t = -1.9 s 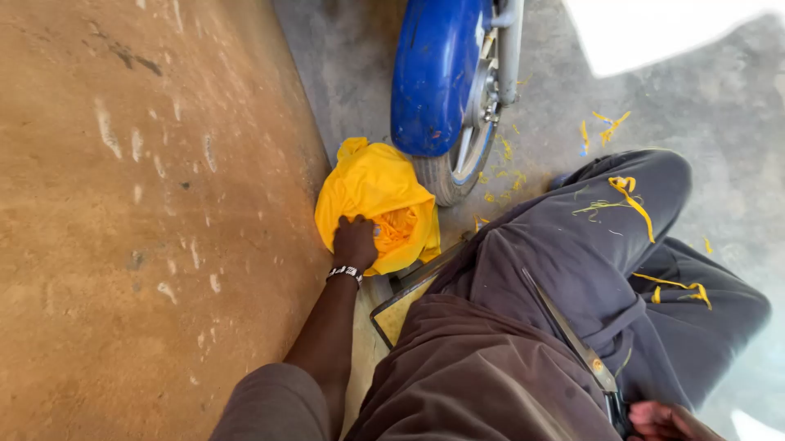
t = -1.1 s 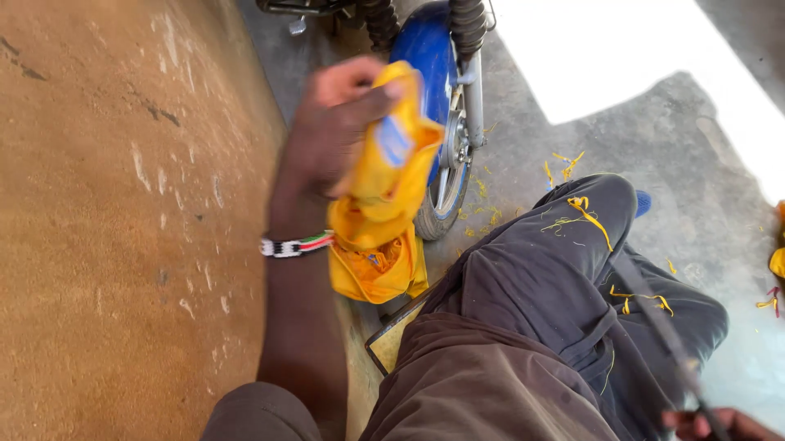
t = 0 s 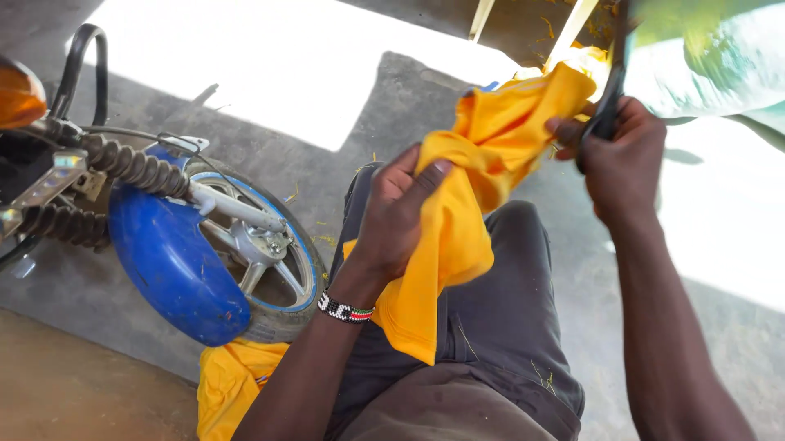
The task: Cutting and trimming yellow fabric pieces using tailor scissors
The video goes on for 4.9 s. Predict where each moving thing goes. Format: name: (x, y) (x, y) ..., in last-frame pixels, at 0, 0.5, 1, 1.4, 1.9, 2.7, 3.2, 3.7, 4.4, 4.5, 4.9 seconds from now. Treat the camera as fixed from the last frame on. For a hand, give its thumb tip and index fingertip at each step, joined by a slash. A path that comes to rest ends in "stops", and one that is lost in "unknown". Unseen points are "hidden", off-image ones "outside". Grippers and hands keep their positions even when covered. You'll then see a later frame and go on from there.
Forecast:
black-handled tailor scissors: (616, 74) (545, 165) (585, 142) (614, 120) (679, 85) (603, 78) (602, 84) (553, 93) (557, 66) (578, 55) (612, 61)
yellow hemmed fabric piece: (472, 184) (473, 216) (497, 218) (505, 203) (543, 201) (523, 140) (513, 159) (498, 154) (507, 150) (513, 142) (536, 167)
metal-framed stool: hidden hidden hidden hidden hidden (370, 342) (384, 329) (406, 322) hidden hidden hidden
left hand: (444, 169)/(458, 161) (462, 144)/(461, 142) (493, 160)/(475, 156) (469, 162)/(451, 151) (453, 294)/(447, 294) (479, 268)/(473, 265) (471, 270)/(463, 264) (469, 263)/(459, 254) (493, 248)/(479, 236) (499, 236)/(482, 223) (508, 148)/(532, 133)
right hand: (554, 125)/(582, 120) (508, 259)/(539, 235) (538, 212)/(559, 206) (563, 188)/(583, 182) (623, 157)/(637, 138) (563, 155)/(573, 137) (569, 156)/(577, 141) (539, 156)/(544, 144) (536, 137)/(544, 127) (551, 128)/(561, 119) (573, 140)/(584, 133)

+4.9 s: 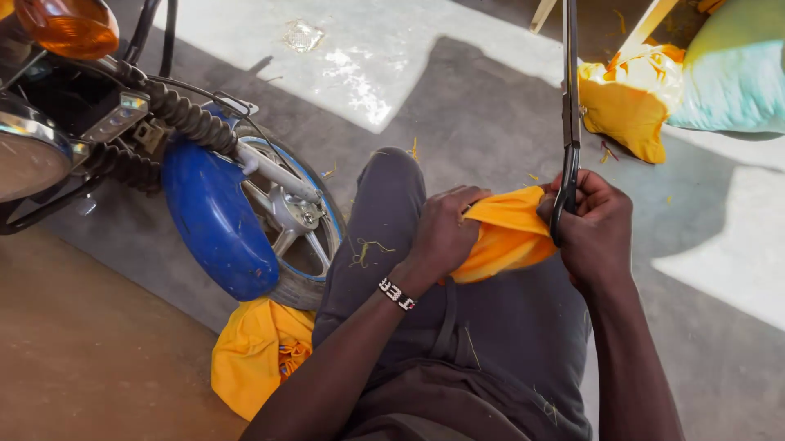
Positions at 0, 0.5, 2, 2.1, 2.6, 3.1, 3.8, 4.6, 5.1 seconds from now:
black-handled tailor scissors: (570, 123) (499, 211) (514, 287) (514, 290) (481, 290) (451, 291) (437, 297) (525, 377) (525, 376)
yellow hemmed fabric piece: (505, 233) (451, 253) (432, 315) (430, 306) (418, 304) (385, 293) (395, 304) stops
left hand: (474, 213)/(498, 197) (422, 203)/(453, 184) (401, 331)/(416, 315) (369, 305)/(388, 293) (371, 317)/(358, 319) (287, 269)/(288, 275) (395, 382)/(400, 359) (384, 360)/(384, 363) (387, 367)/(389, 368)
right hand: (541, 204)/(551, 196) (460, 271)/(488, 272) (498, 352)/(518, 341) (497, 357)/(516, 348) (467, 354)/(482, 344) (421, 359)/(443, 353) (439, 367)/(465, 352) outside/(586, 424) outside/(585, 421)

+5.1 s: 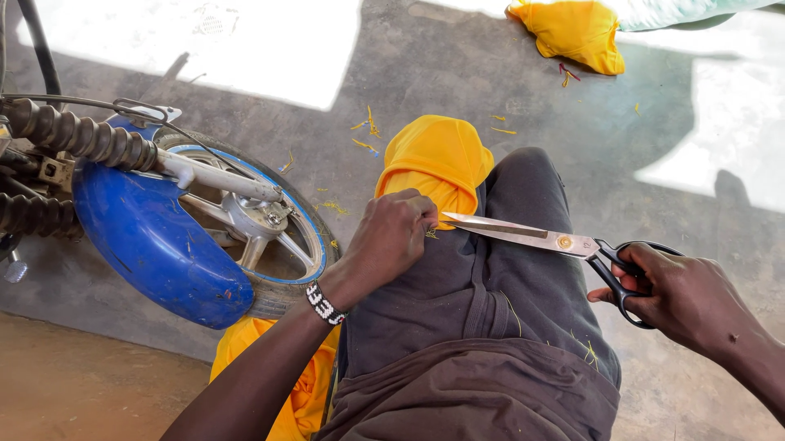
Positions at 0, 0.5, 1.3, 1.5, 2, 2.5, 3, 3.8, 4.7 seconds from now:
black-handled tailor scissors: (564, 243) (567, 240) (556, 246) (551, 245) (551, 237) (536, 231) (536, 208) (496, 128) (494, 102)
left hand: (427, 221)/(428, 224) (424, 214)/(424, 212) (421, 220)/(422, 215) (421, 221)/(422, 216) (411, 225)/(403, 217) (397, 229)/(402, 228) (362, 216)/(368, 211) (393, 206)/(410, 195) (456, 188)/(475, 132)
right hand: (622, 301)/(628, 276) (625, 300)/(630, 277) (617, 306)/(620, 285) (617, 301)/(621, 284) (588, 306)/(617, 277) (599, 286)/(618, 256) (567, 271)/(606, 260) (496, 199)/(511, 193) (487, 169)/(506, 173)

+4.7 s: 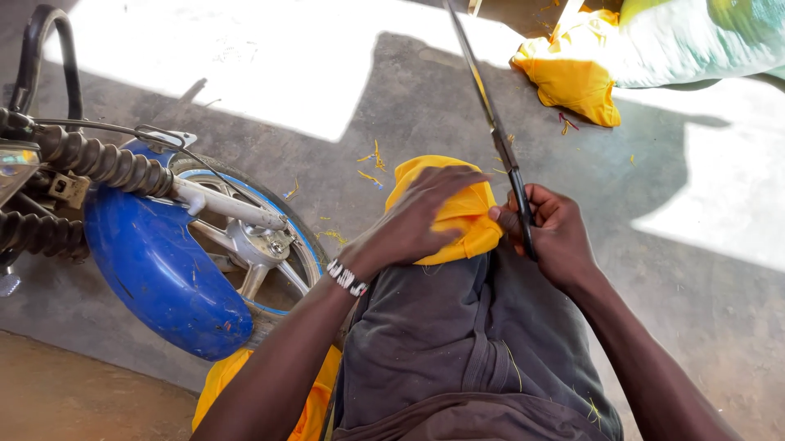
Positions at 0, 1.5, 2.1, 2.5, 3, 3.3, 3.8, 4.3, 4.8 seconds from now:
black-handled tailor scissors: (504, 149) (561, 146) (489, 151) (534, 139) (646, 271) (592, 269) (589, 282) (566, 283) (567, 281)
yellow hemmed fabric piece: (451, 211) (500, 179) (439, 198) (447, 198) (475, 231) (474, 236) (488, 241) (479, 241) (478, 240)
left hand: (465, 231)/(486, 179) (496, 155)/(477, 168) (393, 226)/(381, 221) (362, 222)/(356, 216) (340, 230)/(348, 215) (367, 284)/(376, 255) (417, 270)/(421, 269) (418, 276)/(420, 271) (397, 268)/(406, 263)
right hand: (494, 212)/(512, 217) (534, 209)/(552, 203) (503, 205)/(516, 190) (538, 193)/(554, 186) (633, 324)/(652, 325) (594, 329)/(610, 327) (619, 351)/(658, 330) (617, 348)/(651, 320) (630, 338)/(648, 311)

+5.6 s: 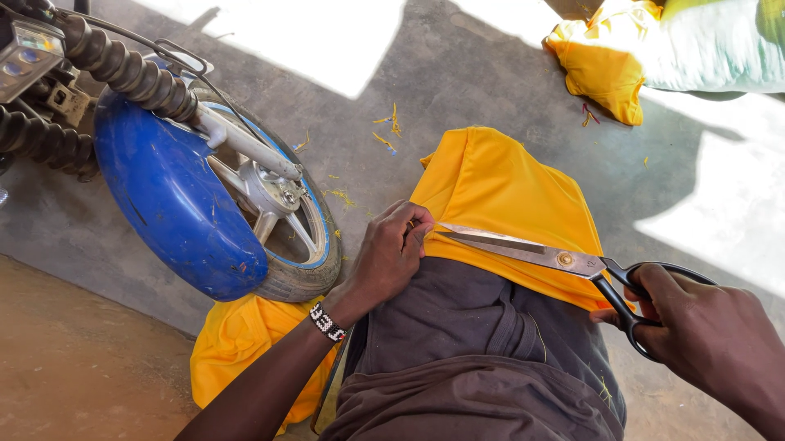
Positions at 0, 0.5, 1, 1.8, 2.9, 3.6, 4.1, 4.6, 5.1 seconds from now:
black-handled tailor scissors: (564, 260) (549, 254) (568, 257) (557, 253) (523, 238) (527, 236) (622, 238) (647, 189) (746, 182)
yellow hemmed fabric piece: (503, 208) (502, 209) (503, 210) (503, 211) (501, 206) (512, 207) (531, 214) (540, 218) (559, 212)
left hand: (425, 230)/(425, 229) (416, 229)/(420, 231) (427, 234)/(432, 234) (423, 226)/(426, 228) (414, 222)/(417, 221) (404, 218)/(414, 212) (489, 238)/(492, 212) (588, 191)/(602, 180) (520, 216)/(508, 171)
right hand: (609, 328)/(644, 293) (625, 322)/(630, 281) (607, 331)/(652, 291) (595, 328)/(644, 301) (580, 294)/(606, 255) (608, 284)/(609, 246) (614, 300)/(636, 306) (609, 245)/(643, 248) (698, 244)/(730, 235)

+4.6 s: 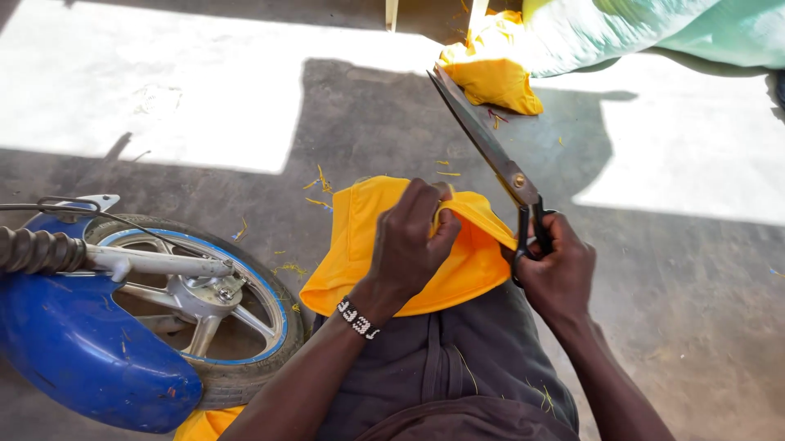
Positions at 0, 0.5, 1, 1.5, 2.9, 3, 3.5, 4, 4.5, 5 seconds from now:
black-handled tailor scissors: (515, 180) (588, 150) (677, 187) (448, 225) (522, 293) (514, 289) (514, 283) (494, 283) (496, 281) (485, 285)
yellow hemmed fabric piece: (423, 243) (441, 229) (482, 225) (384, 232) (375, 232) (374, 232) (370, 231) (371, 232) (370, 230) (366, 236)
left hand: (445, 209)/(451, 196) (406, 245)/(382, 206) (350, 158)/(359, 136) (268, 247)/(259, 232) (436, 289)/(419, 249) (439, 290)/(422, 259) (430, 279)/(417, 252) (419, 282)/(400, 260) (421, 282)/(403, 253) (404, 285)/(387, 248)
right hand: (503, 242)/(530, 236) (574, 218)/(592, 203) (644, 250)/(689, 237) (446, 278)/(473, 270) (540, 378)/(577, 357) (531, 380)/(572, 350) (535, 366)/(567, 352) (507, 379)/(542, 339) (514, 364)/(545, 348) (498, 382)/(540, 345)

